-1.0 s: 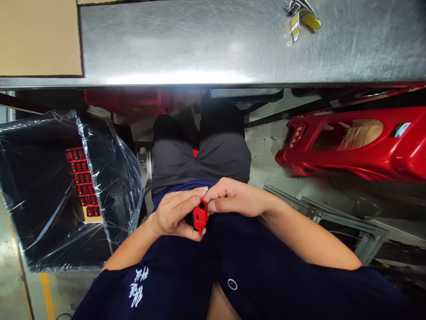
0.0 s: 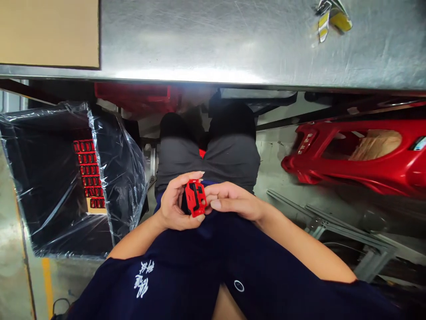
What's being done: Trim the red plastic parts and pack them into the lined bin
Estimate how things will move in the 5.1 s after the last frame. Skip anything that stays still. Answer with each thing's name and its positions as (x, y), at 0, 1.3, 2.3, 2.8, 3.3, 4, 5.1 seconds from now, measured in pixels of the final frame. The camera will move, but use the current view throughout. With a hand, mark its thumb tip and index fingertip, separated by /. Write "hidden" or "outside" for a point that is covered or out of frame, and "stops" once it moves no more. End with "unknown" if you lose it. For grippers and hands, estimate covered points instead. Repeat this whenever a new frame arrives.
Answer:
red and black plastic frame part: (195, 197) (195, 189) (195, 185) (194, 181) (192, 185) (169, 202) (97, 205)
left hand: (206, 218)/(190, 177) (206, 212)/(187, 172) (204, 206)/(185, 171) (201, 204)/(184, 170) (187, 191)/(180, 184) (179, 210)/(180, 185) (98, 204)/(94, 206)
right hand: (213, 205)/(196, 205) (203, 210)/(191, 195) (204, 204)/(194, 192) (205, 195)/(198, 181) (202, 187)/(195, 178) (173, 204)/(162, 202) (180, 162)/(185, 159)

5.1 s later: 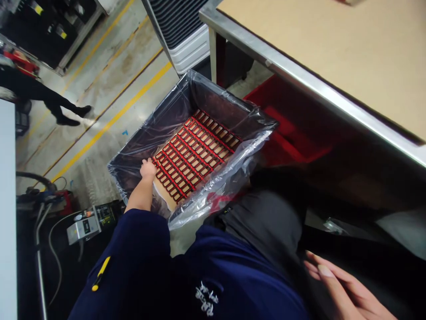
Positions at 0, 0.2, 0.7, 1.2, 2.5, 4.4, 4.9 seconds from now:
left hand: (156, 164)/(151, 162) (155, 164)/(150, 163) (156, 161)/(152, 160) (159, 159)/(154, 159) (172, 146)/(168, 143) (169, 159)/(165, 155) unknown
right hand: (315, 262)/(313, 257) (309, 258)/(308, 253) (306, 261)/(298, 256) (305, 263)/(297, 255) (297, 264)/(286, 254) (306, 266)/(291, 253) outside

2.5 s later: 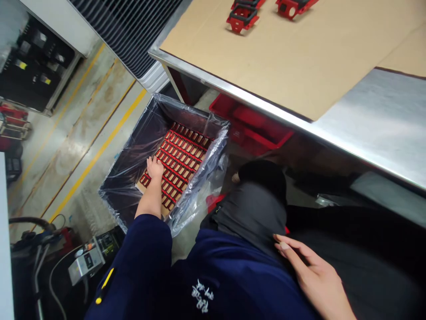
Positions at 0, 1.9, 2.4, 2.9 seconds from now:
left hand: (160, 161)/(155, 159) (159, 173)/(154, 170) unknown
right hand: (281, 245)/(276, 239) (288, 245)/(277, 237) (415, 286)/(384, 273) unknown

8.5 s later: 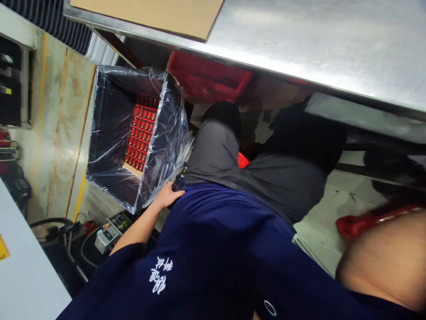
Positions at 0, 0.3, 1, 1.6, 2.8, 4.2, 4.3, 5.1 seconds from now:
red and black plastic frame part: hidden hidden hidden hidden (225, 190) (221, 192) (221, 192) (220, 199)
left hand: (184, 192)/(178, 187) (185, 193)/(184, 189) (183, 180)/(185, 170) (219, 170)/(222, 159) (252, 190)/(256, 186) (249, 215)/(252, 185) (249, 215)/(251, 184) (243, 215)/(250, 191)

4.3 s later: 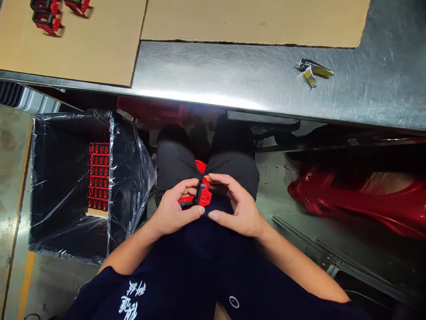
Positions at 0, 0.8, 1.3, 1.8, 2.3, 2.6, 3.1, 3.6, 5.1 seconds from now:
red and black plastic frame part: (204, 193) (206, 202) (205, 197) (202, 190) (202, 194) (201, 196) (199, 196) (201, 195) (203, 196)
left hand: (205, 210)/(201, 183) (204, 213)/(204, 190) (194, 202)/(204, 190) (194, 200)/(194, 177) (206, 212)/(197, 171) (204, 213)/(196, 172) (204, 213)/(196, 173) (199, 206)/(197, 174) (198, 203)/(200, 181)
right hand: (206, 211)/(208, 177) (210, 191)/(211, 204) (208, 207)/(207, 209) (202, 207)/(204, 212) (201, 205)/(200, 212) (199, 206)/(199, 211) (202, 210)/(201, 215) (203, 212)/(200, 208) (202, 205)/(201, 197)

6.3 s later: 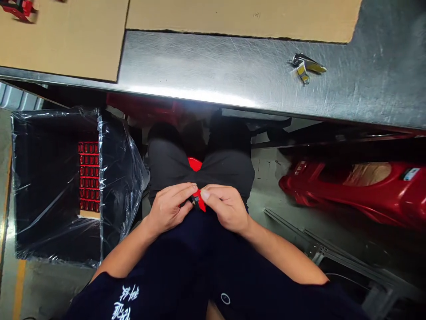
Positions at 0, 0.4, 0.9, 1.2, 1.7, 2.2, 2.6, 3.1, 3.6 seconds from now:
left hand: (191, 199)/(199, 189) (193, 201)/(194, 185) (197, 209)/(193, 183) (198, 209)/(193, 181) (195, 208)/(192, 183) (190, 202)/(191, 184) (185, 197)/(189, 184) (187, 196)/(191, 187) (184, 197)/(185, 193)
right hand: (199, 192)/(197, 208) (197, 207)/(194, 195) (206, 194)/(192, 193) (204, 188)/(191, 191) (203, 187)/(190, 191) (205, 199)/(191, 198) (202, 205)/(193, 201) (208, 198)/(197, 211) (205, 207)/(200, 202)

